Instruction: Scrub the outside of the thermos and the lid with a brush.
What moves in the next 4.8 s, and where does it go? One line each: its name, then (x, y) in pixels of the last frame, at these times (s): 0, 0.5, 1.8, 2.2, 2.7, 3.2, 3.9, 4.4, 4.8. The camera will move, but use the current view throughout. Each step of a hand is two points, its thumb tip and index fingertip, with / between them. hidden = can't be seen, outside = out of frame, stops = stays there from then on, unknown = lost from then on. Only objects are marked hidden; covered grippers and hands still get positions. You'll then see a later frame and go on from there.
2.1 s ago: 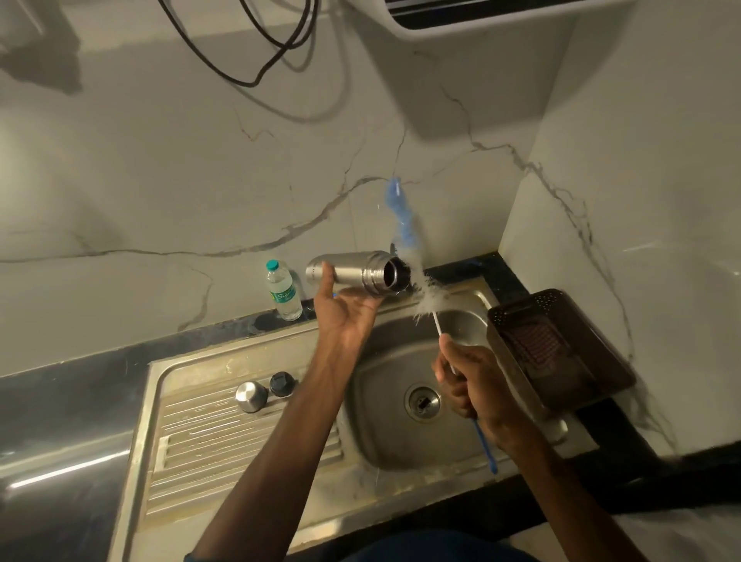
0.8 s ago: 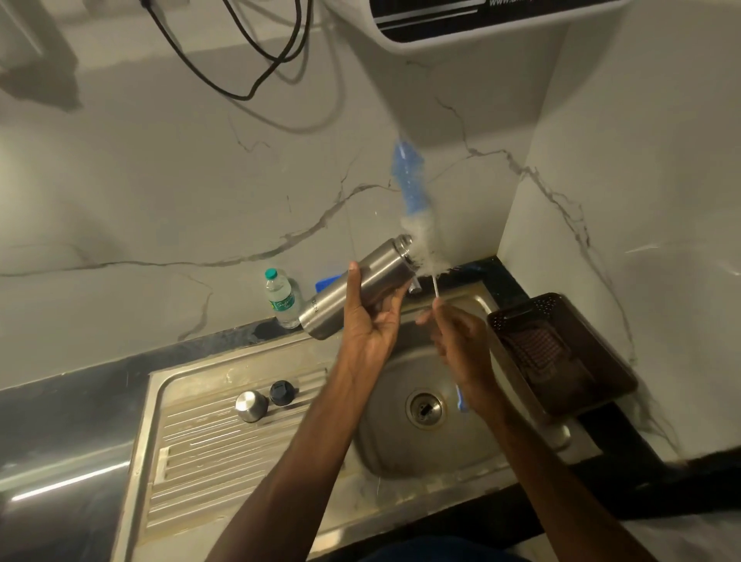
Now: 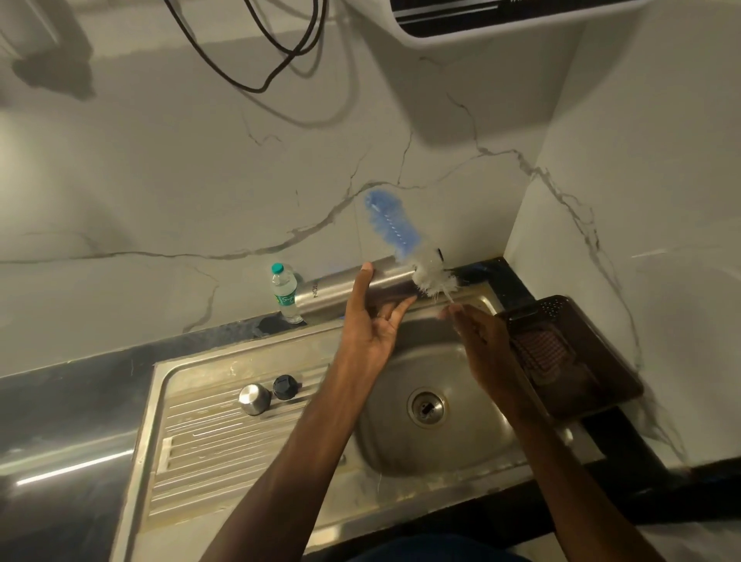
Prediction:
stainless steel thermos: (361, 287) (359, 275) (363, 302) (353, 296) (358, 301) (369, 312) (365, 307) (367, 305) (367, 301)
blue and white bottle brush: (440, 283) (442, 305) (424, 285) (423, 290) (426, 303) (421, 285) (425, 287) stops
left hand: (381, 274)/(383, 281) (388, 282)/(358, 276) (379, 327)/(356, 273) (372, 316)/(348, 265) (374, 325)/(350, 272) (382, 335)/(366, 281) (373, 333)/(362, 276) (377, 332)/(365, 277) (378, 331)/(368, 276)
right hand: (456, 311)/(443, 318) (463, 333)/(446, 348) (452, 307)/(447, 336) (450, 315)/(448, 341) (452, 323)/(452, 351) (443, 307)/(441, 335) (448, 314)/(446, 343) stops

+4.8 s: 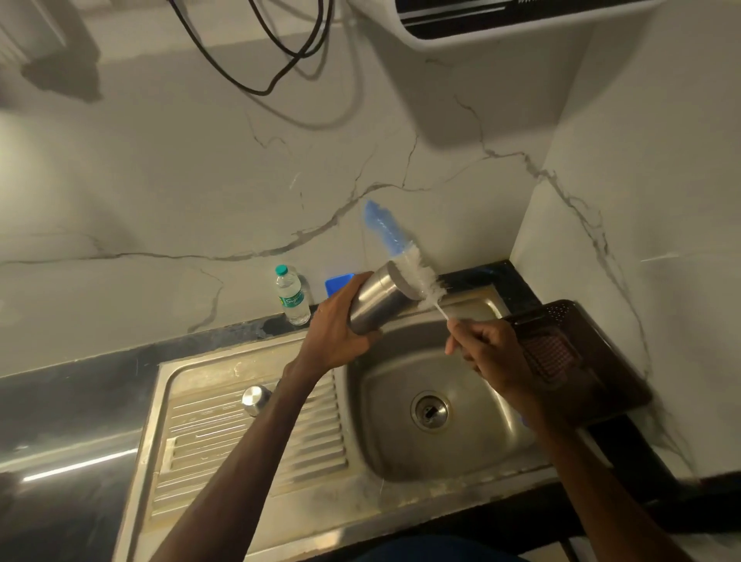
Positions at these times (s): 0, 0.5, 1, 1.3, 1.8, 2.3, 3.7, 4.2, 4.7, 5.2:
stainless steel thermos: (370, 305) (370, 305) (373, 313) (347, 307) (286, 310) (284, 324) (303, 344) (304, 352) stops
blue and white bottle brush: (430, 293) (435, 313) (430, 300) (409, 315) (386, 292) (368, 307) (360, 321) (365, 327) (362, 332) (363, 336)
left hand: (382, 334)/(372, 279) (376, 339)/(370, 281) (378, 346)/(376, 289) (362, 338)/(346, 283) (312, 316)/(294, 288) (305, 322)/(289, 305) (325, 360)/(298, 329) (323, 366)/(296, 339) (324, 367)/(297, 340) (319, 404)/(289, 360)
right hand: (451, 318)/(450, 349) (461, 337)/(460, 370) (452, 328)/(451, 361) (437, 334)/(439, 366) (407, 316)/(405, 327) (381, 336)/(382, 350) (371, 352)/(382, 369) (374, 358)/(387, 376) (372, 361)/(384, 380) (373, 365)/(387, 384)

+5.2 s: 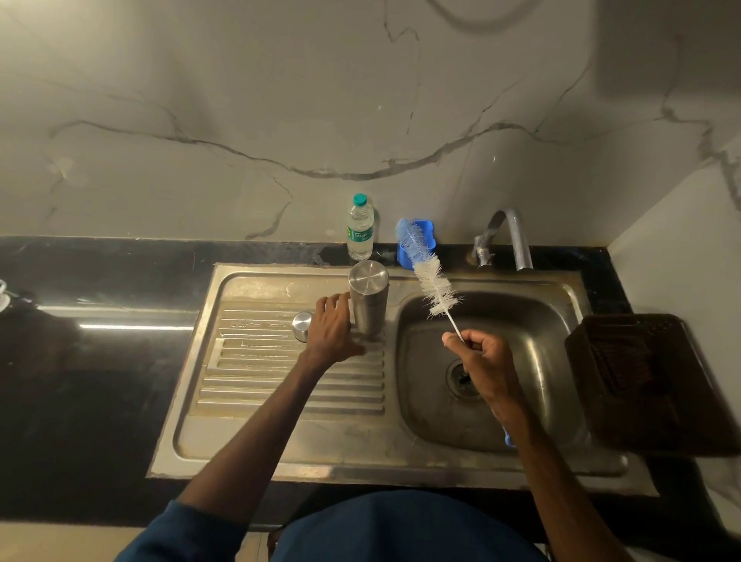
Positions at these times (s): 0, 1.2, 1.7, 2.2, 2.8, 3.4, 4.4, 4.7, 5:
blue and white bottle brush: (441, 299) (462, 320) (500, 346) (486, 341) (466, 298) (519, 312) (524, 321) (525, 305) (521, 293)
black thermos lid: hidden (385, 369) (472, 379) (458, 352) (434, 310) (467, 283) (461, 268) (467, 270) (482, 281)
left hand: (369, 350)/(347, 298) (395, 381)/(379, 358) (470, 391)/(453, 361) (466, 363)/(448, 333) (443, 317)/(429, 294) (482, 289)/(463, 263) (453, 253)/(453, 254) (459, 258)/(467, 256) (465, 264)/(481, 263)
right hand: (446, 334)/(454, 356) (481, 352)/(465, 367) (525, 380)/(512, 394) (522, 391)/(500, 383) (496, 341)/(477, 335) (553, 358)/(536, 348) (560, 365)/(543, 357) (562, 348)/(545, 339) (560, 338)/(544, 327)

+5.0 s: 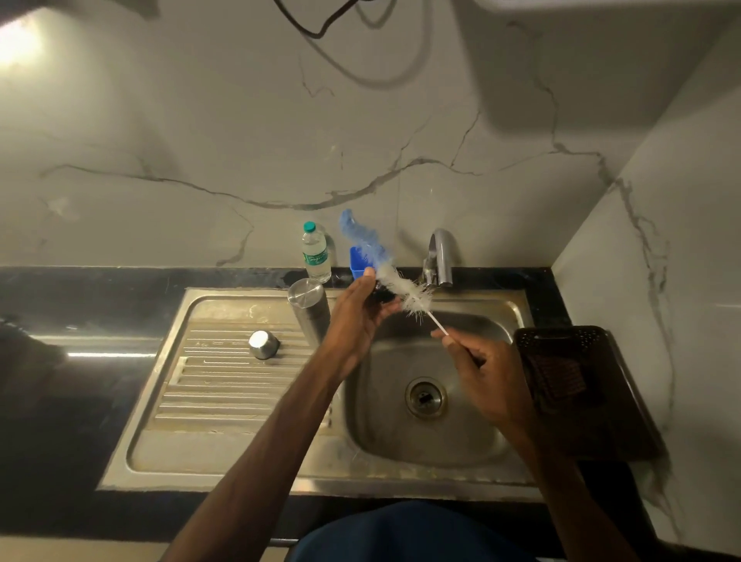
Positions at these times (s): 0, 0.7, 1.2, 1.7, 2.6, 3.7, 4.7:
blue and white bottle brush: (417, 300) (431, 295) (420, 311) (417, 309) (428, 295) (434, 289) (442, 296)
black thermos lid: (381, 290) (392, 270) (357, 259) (360, 285) (366, 261) (380, 247) (392, 271)
left hand: (371, 276)/(386, 275) (373, 275)/(386, 260) (342, 250)/(361, 248) (361, 272)/(372, 275) (361, 251)/(367, 246) (370, 247)/(377, 232) (394, 278)/(396, 260)
right hand: (450, 338)/(437, 329) (455, 336)/(437, 344) (452, 349)/(434, 361) (458, 347)/(441, 352) (459, 336)/(445, 339) (462, 332)/(446, 338) (467, 340)/(450, 344)

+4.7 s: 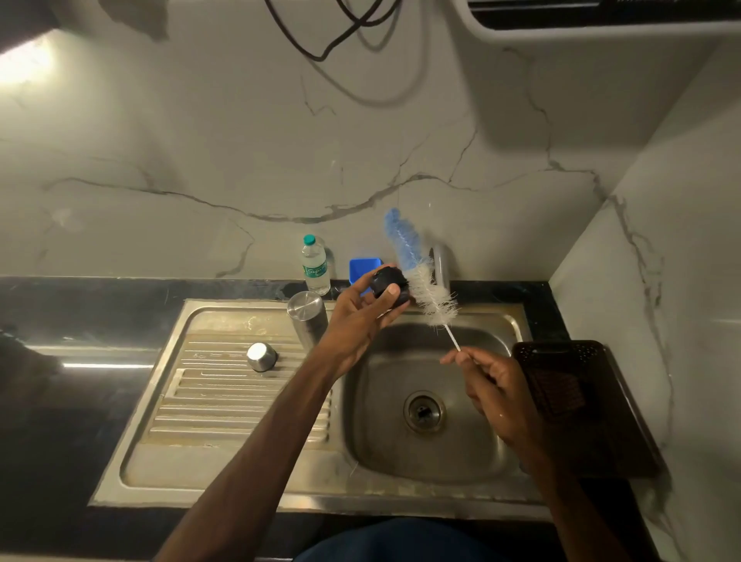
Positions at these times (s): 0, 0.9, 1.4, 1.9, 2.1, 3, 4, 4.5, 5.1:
blue and white bottle brush: (440, 311) (446, 314) (444, 310) (446, 315) (443, 318) (436, 308) (434, 324) (439, 321) (437, 296)
black thermos lid: (390, 285) (388, 274) (393, 278) (389, 277) (385, 273) (384, 266) (373, 265) (384, 266) (393, 277)
left hand: (393, 292)/(394, 274) (389, 297)/(377, 262) (394, 288)/(393, 261) (394, 290)/(392, 263) (391, 280)/(389, 255) (380, 265)/(386, 250) (373, 251)/(379, 253) (382, 254)/(392, 251) (376, 265)/(398, 265)
right hand: (465, 354)/(448, 359) (470, 360)/(452, 361) (466, 358)/(450, 359) (467, 362)/(450, 361) (467, 364)/(450, 359) (459, 360)/(444, 352) (458, 371)/(442, 366) (463, 370)/(447, 365) (457, 347)/(442, 343)

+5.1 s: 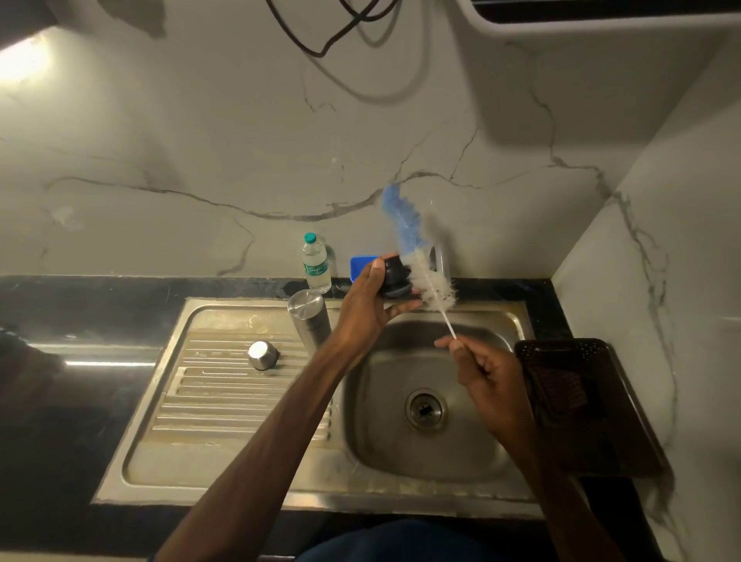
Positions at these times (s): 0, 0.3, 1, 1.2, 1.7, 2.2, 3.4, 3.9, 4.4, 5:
blue and white bottle brush: (439, 295) (439, 327) (449, 298) (452, 324) (451, 331) (444, 328) (444, 304) (443, 314) (438, 317) (441, 323)
black thermos lid: (395, 276) (385, 274) (402, 273) (400, 269) (401, 270) (387, 266) (395, 268) (389, 263) (388, 267) (384, 262)
left hand: (377, 264)/(399, 264) (385, 259)/(402, 262) (394, 275)/(390, 258) (386, 267)/(384, 255) (397, 267)/(396, 257) (368, 263)/(388, 257) (388, 252)/(406, 256) (375, 253)/(398, 244) (377, 254)/(400, 246) (382, 256)/(388, 241)
right hand: (459, 346)/(443, 342) (463, 374)/(447, 372) (470, 349)/(452, 344) (473, 374)/(455, 369) (473, 382)/(455, 379) (467, 380)/(450, 377) (466, 357)/(448, 354) (465, 365)/(447, 360) (460, 367)/(442, 367) (463, 373)/(445, 371)

